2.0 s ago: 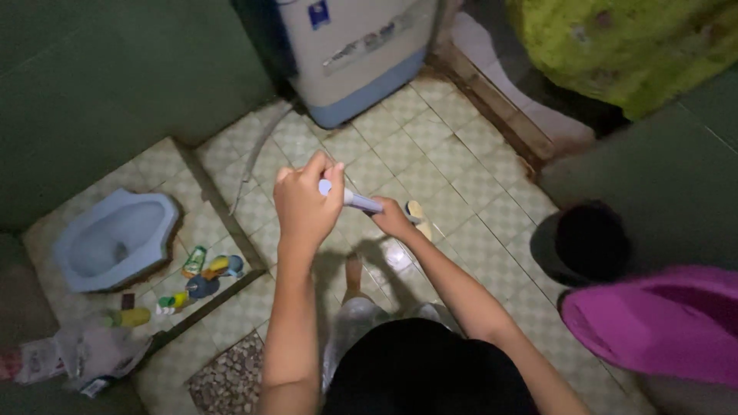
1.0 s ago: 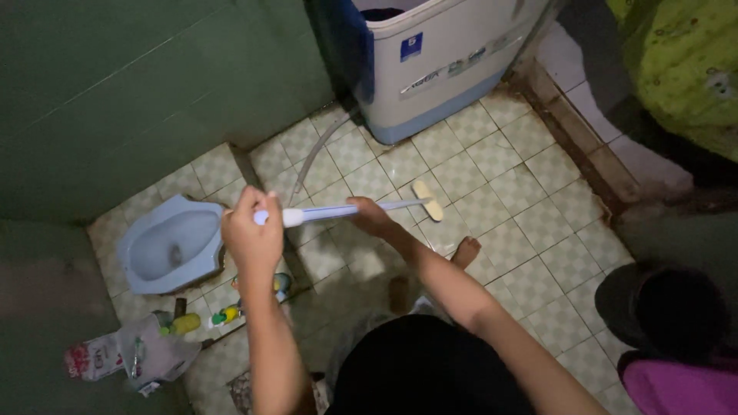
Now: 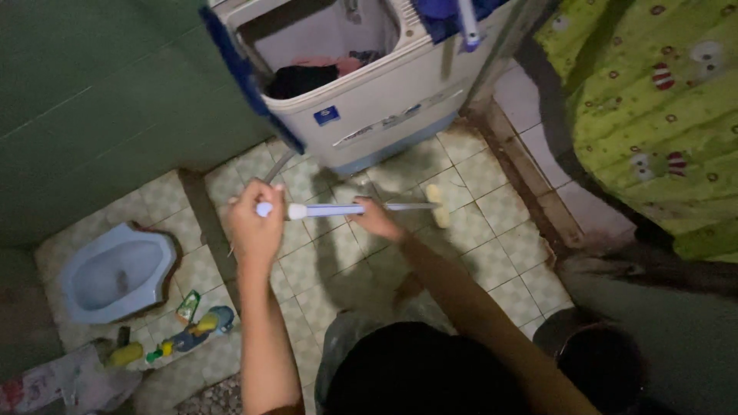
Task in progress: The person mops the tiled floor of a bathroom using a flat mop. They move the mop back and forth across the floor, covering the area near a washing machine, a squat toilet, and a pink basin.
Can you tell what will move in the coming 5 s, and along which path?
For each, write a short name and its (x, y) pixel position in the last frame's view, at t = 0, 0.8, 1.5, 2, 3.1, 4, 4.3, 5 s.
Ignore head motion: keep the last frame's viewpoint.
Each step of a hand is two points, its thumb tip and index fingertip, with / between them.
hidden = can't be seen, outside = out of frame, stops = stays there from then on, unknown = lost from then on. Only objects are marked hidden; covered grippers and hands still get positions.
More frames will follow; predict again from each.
lavender-handled flat mop with cream head: (362, 209) (506, 226) (476, 157) (478, 299) (453, 408) outside (550, 393) outside
left hand: (282, 187)/(275, 203) (479, 163)/(472, 164) (510, 72)/(495, 67) (505, 225)/(504, 217) (476, 398)/(467, 387) outside (599, 363)/(583, 356) outside
right hand: (351, 219)/(354, 216) (476, 220)/(480, 221) (456, 165)/(458, 165) (464, 277)/(466, 280) (439, 346)/(454, 350) (480, 390)/(486, 391) (515, 333)/(519, 338) outside

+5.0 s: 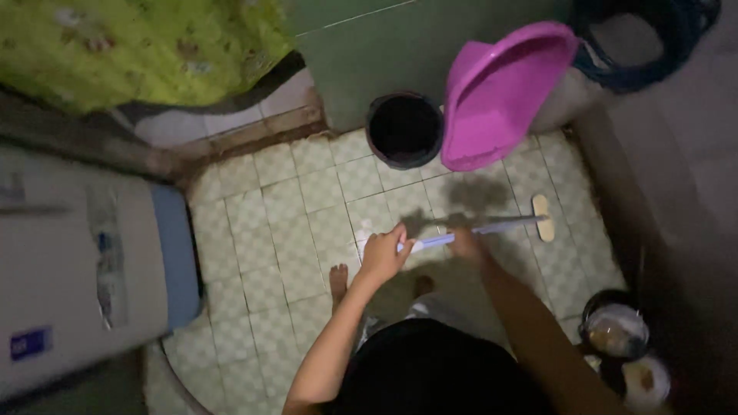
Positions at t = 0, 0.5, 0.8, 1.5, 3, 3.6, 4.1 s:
lavender-handled flat mop with cream head: (470, 232) (369, 264) (432, 254) (260, 359) (419, 369) (454, 393) (447, 406)
left hand: (414, 243)/(402, 244) (281, 271)/(283, 287) (370, 263)/(364, 266) (124, 413)/outside outside/(332, 408) outside outside
right hand: (446, 244)/(444, 235) (351, 271)/(348, 266) (410, 259)/(407, 249) (252, 359)/(253, 344) (400, 354)/(397, 346) (426, 372)/(420, 360) (424, 380)/(421, 368)

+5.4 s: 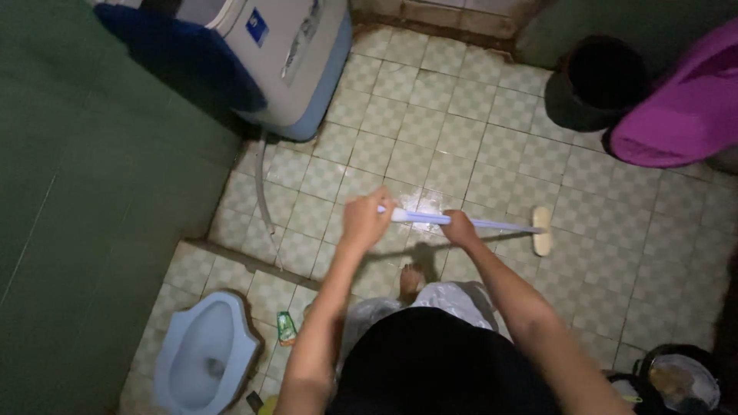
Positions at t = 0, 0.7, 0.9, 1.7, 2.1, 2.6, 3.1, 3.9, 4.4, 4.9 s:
lavender-handled flat mop with cream head: (459, 220) (375, 200) (475, 210) (612, 222) (633, 231) (558, 167) (431, 110) (391, 89) (445, 83) (352, 121)
left hand: (398, 202)/(391, 206) (279, 157)/(281, 174) (426, 166)/(417, 175) (645, 175)/(625, 195) (622, 201)/(608, 199) (535, 119)/(519, 117) (369, 60)/(363, 73) (332, 79)/(328, 95) (407, 91)/(398, 101) (258, 81)/(259, 98)
right hand: (438, 224)/(438, 223) (359, 211)/(361, 206) (452, 214)/(453, 210) (554, 227)/(541, 214) (580, 231)/(576, 226) (516, 176)/(514, 162) (409, 132)/(405, 131) (383, 120)/(379, 117) (433, 117)/(431, 111) (343, 149)/(343, 144)

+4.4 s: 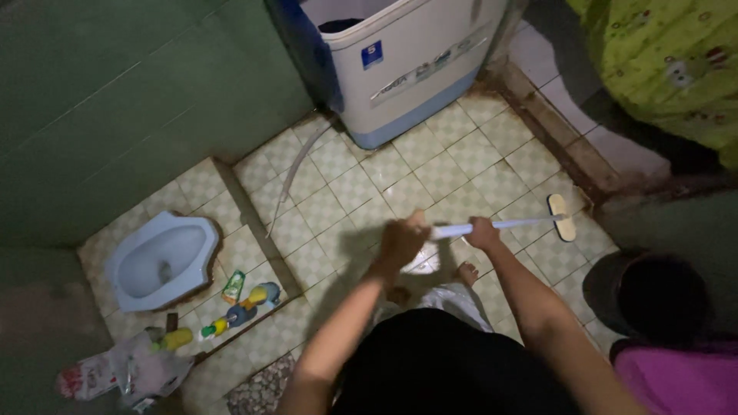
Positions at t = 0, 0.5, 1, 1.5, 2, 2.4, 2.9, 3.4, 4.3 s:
lavender-handled flat mop with cream head: (484, 226) (363, 225) (519, 344) (480, 313) outside outside (327, 294) (345, 313) (337, 288)
left hand: (434, 226)/(421, 226) (289, 168)/(279, 183) (479, 306)/(475, 296) (446, 266)/(434, 269) outside/(456, 412) outside (236, 269)/(222, 280) (289, 253)/(282, 254) (257, 243)/(246, 248)
right hand: (463, 233)/(466, 225) (351, 226)/(354, 221) (493, 321)/(495, 322) (448, 289)/(452, 286) (475, 397)/(480, 391) outside (323, 274)/(325, 271) (344, 293)/(357, 285) (330, 269)/(341, 255)

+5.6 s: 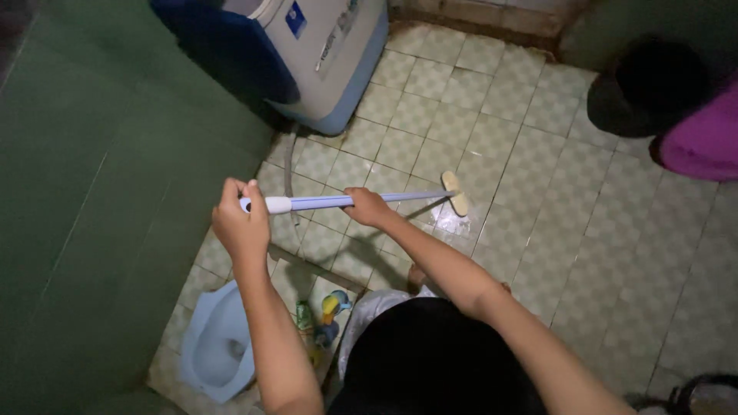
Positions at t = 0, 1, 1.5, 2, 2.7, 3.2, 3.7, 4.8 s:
lavender-handled flat mop with cream head: (356, 199) (643, 175) outside outside outside (507, 108) (490, 123) (377, 135)
left hand: (252, 183)/(250, 197) (643, 96)/(627, 103) outside outside outside (436, 46)/(433, 53) (428, 33)/(428, 45) (280, 99)/(284, 120)
right hand: (343, 209)/(344, 204) (579, 183)/(587, 170) (711, 237)/(712, 239) (729, 178)/outside (675, 251)/(678, 247) (472, 125)/(473, 123) (459, 143)/(466, 130) (364, 159)/(365, 153)

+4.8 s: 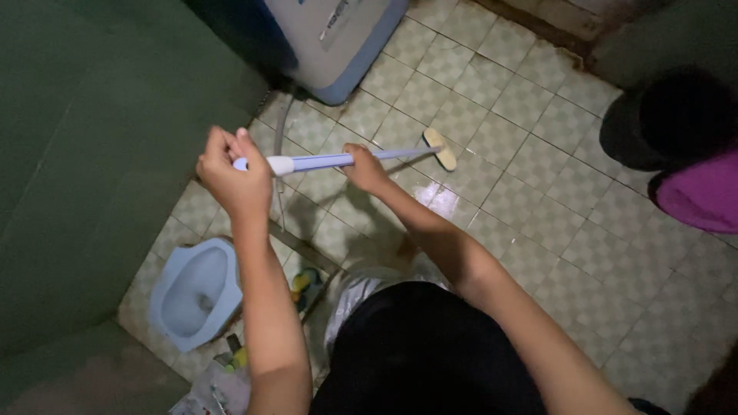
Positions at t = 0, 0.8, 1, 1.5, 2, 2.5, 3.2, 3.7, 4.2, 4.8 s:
lavender-handled flat mop with cream head: (352, 158) (521, 251) (433, 230) (293, 199) (413, 225) (232, 199) (409, 214) (243, 184) (409, 162) (340, 10)
left hand: (238, 131)/(240, 155) (463, 238)/(450, 240) (352, 215)/(340, 220) (162, 175)/(162, 191) (329, 214)/(324, 211) (96, 191)/(94, 211) (327, 206)/(323, 207) (115, 167)/(114, 190) (330, 137)/(323, 142) outside
right hand: (342, 166)/(344, 159) (491, 242)/(494, 238) (414, 223)/(414, 216) (292, 196)/(297, 190) (407, 216)/(409, 213) (250, 196)/(254, 191) (410, 211)/(411, 206) (253, 189)/(261, 183) (408, 169)/(410, 162) (331, 41)/(337, 41)

